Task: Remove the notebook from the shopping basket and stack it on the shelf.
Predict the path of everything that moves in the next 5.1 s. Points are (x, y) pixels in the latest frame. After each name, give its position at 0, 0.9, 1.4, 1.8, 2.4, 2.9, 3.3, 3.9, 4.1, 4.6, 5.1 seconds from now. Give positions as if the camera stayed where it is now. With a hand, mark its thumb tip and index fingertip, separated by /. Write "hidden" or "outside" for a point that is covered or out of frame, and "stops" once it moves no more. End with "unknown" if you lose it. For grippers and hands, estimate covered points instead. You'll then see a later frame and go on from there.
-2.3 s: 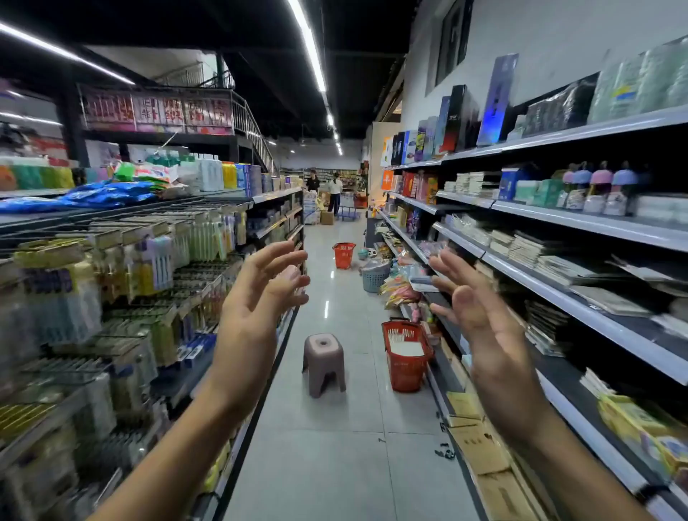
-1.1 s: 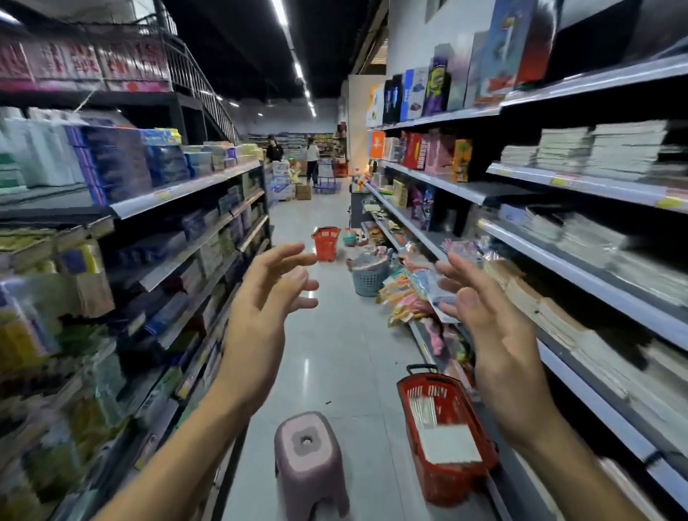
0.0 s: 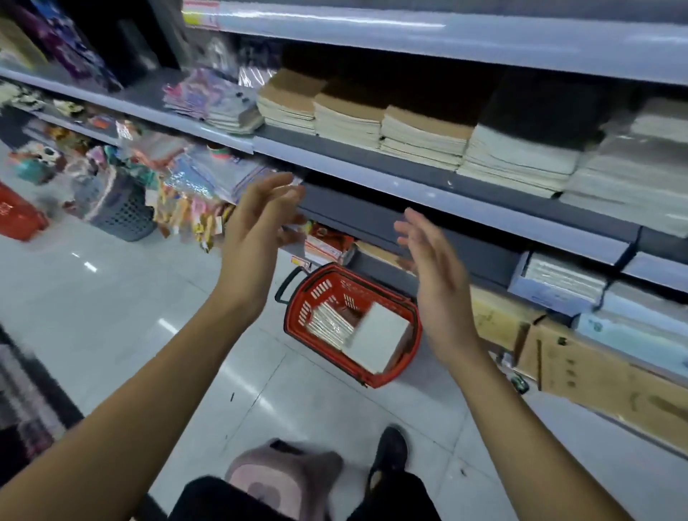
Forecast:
white spiral notebook: (378, 337) (378, 337) (375, 338) (375, 338) (359, 324) (410, 278) (440, 250) (455, 236) stops
left hand: (295, 193)/(299, 177) (351, 308)/(356, 299) (352, 340)/(354, 336) (350, 350)/(352, 340) (324, 333)/(331, 321) (372, 290)/(378, 278) (411, 262)/(413, 252) (428, 245)/(424, 234) (427, 245)/(424, 232) (379, 281)/(379, 273) (355, 348)/(359, 336)
right hand: (411, 229)/(405, 206) (381, 322)/(387, 318) (378, 346)/(390, 346) (366, 353)/(387, 354) (363, 347)/(370, 336) (413, 301)/(420, 293) (446, 262)/(461, 263) (452, 256)/(471, 256) (453, 254)/(472, 255) (407, 292)/(423, 288) (363, 342)/(387, 345)

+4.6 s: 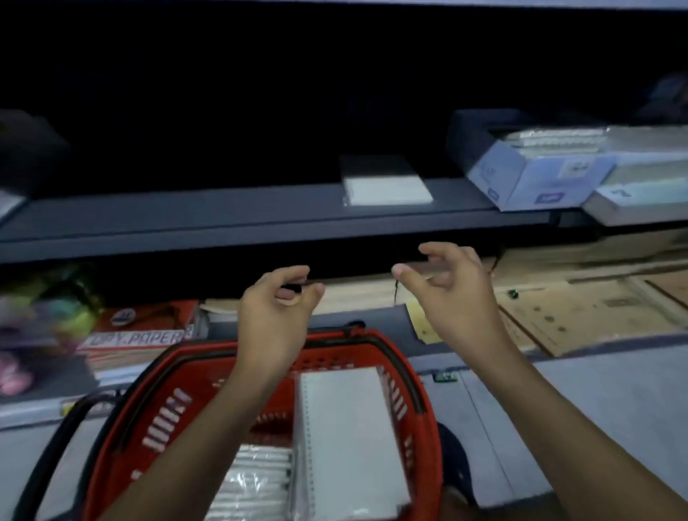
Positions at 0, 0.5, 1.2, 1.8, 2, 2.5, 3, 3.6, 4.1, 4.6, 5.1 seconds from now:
white spiral notebook: (349, 443) (350, 418) (347, 401) (358, 312) (378, 275) (384, 182) stops
white spiral notebook: hidden hidden (345, 433) (345, 433) (345, 433) (345, 433) (345, 433) (345, 433) (345, 433) (345, 446) (331, 378)
left hand: (319, 282)/(310, 268) (331, 494)/(317, 457) (293, 453)/(300, 442) (289, 384)/(292, 340) (318, 318)/(320, 284) (362, 180)/(350, 169) (360, 195)/(351, 182) (337, 245)/(330, 228) (325, 480)/(307, 445) (300, 479)/(305, 445) (279, 416)/(292, 374)
right hand: (397, 261)/(416, 245) (338, 464)/(377, 434) (373, 434)/(373, 427) (403, 360)/(412, 319) (427, 294)/(431, 262) (422, 171)/(432, 171) (426, 199)/(436, 180) (435, 224)/(433, 223) (350, 467)/(373, 458) (360, 452)/(374, 461) (365, 408)/(360, 382)

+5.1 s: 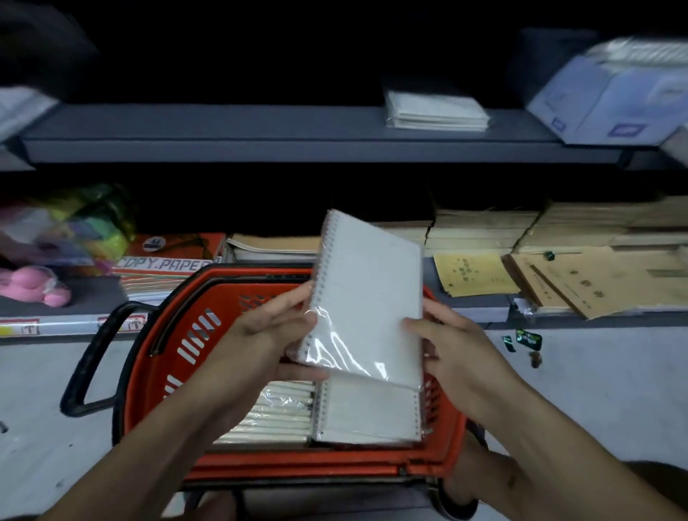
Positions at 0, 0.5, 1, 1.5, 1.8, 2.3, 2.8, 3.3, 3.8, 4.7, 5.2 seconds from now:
white spiral notebook: (365, 299) (404, 226) (440, 108) (430, 103) (431, 91) (436, 95) (436, 95) (436, 95) (436, 95) (436, 95) hidden
white spiral notebook: (369, 408) (369, 408) (369, 408) (369, 408) (369, 408) (369, 408) (369, 408) (374, 369) (361, 350) (412, 171) (462, 98)
left hand: (318, 319)/(332, 281) (342, 252)/(349, 220) (395, 105)/(392, 92) (408, 113)/(389, 100) (412, 89)/(394, 85) (390, 121)/(379, 110) (344, 364)/(342, 353) (334, 405)/(334, 390) (315, 349)/(314, 345) (338, 231)/(344, 200) (408, 126)/(403, 104)
right hand: (402, 326)/(398, 300) (455, 240)/(443, 223) (499, 108)/(493, 108) (481, 125)/(489, 116) (476, 101)/(485, 101) (481, 126)/(484, 120) (367, 364)/(387, 356) (371, 373)/(411, 356) (401, 355)/(401, 357) (476, 202)/(471, 165) (518, 128)/(515, 108)

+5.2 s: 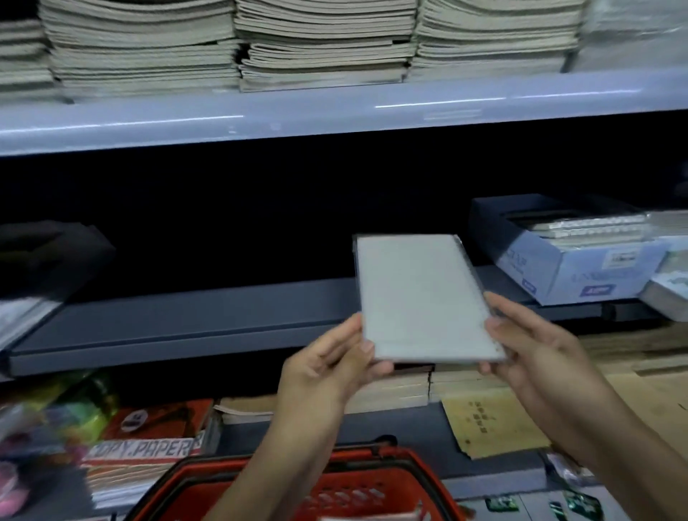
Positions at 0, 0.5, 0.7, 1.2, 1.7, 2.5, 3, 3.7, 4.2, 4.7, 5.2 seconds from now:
white spiral notebook: (424, 298) (405, 275) (404, 266) (402, 254) (402, 255) (402, 255) (402, 255) (402, 255) hidden hidden hidden
white spiral notebook: outside outside outside outside outside outside outside (425, 365) (405, 275) (398, 257) (395, 251)
left hand: (370, 344)/(365, 315) (379, 308)/(364, 287) (378, 288)/(364, 275) (375, 285)/(348, 262) outside outside outside (364, 401)/(355, 337) (370, 292)/(352, 275) (374, 269)/(362, 261) (366, 268)/(347, 252)
right hand: (484, 323)/(477, 297) (452, 305)/(462, 297) (451, 285)/(460, 282) (454, 269)/(465, 258) outside outside outside (496, 385)/(478, 348) (451, 285)/(452, 279) (443, 271)/(454, 259) (442, 269)/(459, 250)

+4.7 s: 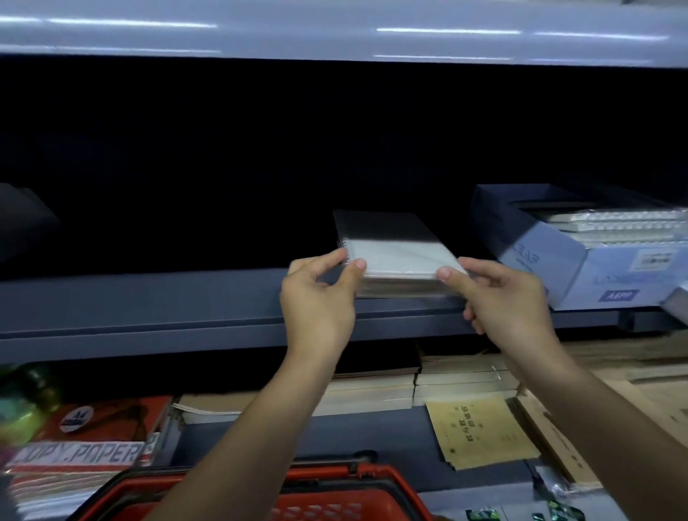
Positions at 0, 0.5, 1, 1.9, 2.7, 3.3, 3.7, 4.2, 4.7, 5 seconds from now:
white spiral notebook: outside outside outside outside outside (433, 316) (398, 251) (395, 237) stops
left hand: (362, 257)/(348, 247) (352, 255)/(330, 235) outside outside outside (354, 370)/(345, 316) (353, 263)/(343, 250) (366, 252)/(351, 238) (351, 264)/(330, 241) (288, 474)/(283, 441)
right hand: (445, 264)/(458, 250) (445, 261)/(466, 240) outside outside outside/(435, 513) (515, 349)/(507, 312) (454, 260)/(448, 257) (446, 260)/(457, 252) (465, 258)/(484, 243) (428, 481)/(422, 453)

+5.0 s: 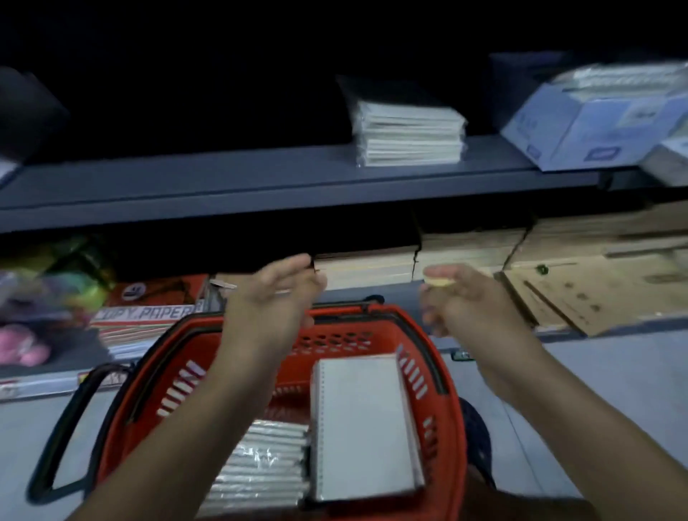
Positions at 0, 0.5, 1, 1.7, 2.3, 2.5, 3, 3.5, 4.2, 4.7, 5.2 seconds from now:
white spiral notebook: (364, 426) (358, 432) (354, 433) (353, 420) (415, 294) (426, 188) (410, 95) (403, 74) (403, 76) hidden hidden
left hand: (322, 275)/(315, 257) (321, 473)/(333, 444) (322, 476)/(325, 439) (314, 455)/(321, 427) (340, 361)/(335, 295) (350, 259)/(340, 208) (366, 123)/(351, 103) (373, 93)/(356, 88) (321, 222)/(313, 208) (327, 425)/(320, 403) (345, 463)/(330, 424)
right hand: (422, 286)/(419, 271) (375, 426)/(394, 413) (376, 449)/(398, 426) (386, 400)/(385, 390) (468, 298)/(446, 269) (476, 220)/(468, 202) (450, 115)/(451, 125) (449, 104)/(457, 101) (432, 186)/(439, 170) (368, 398)/(383, 399) (360, 440)/(389, 439)

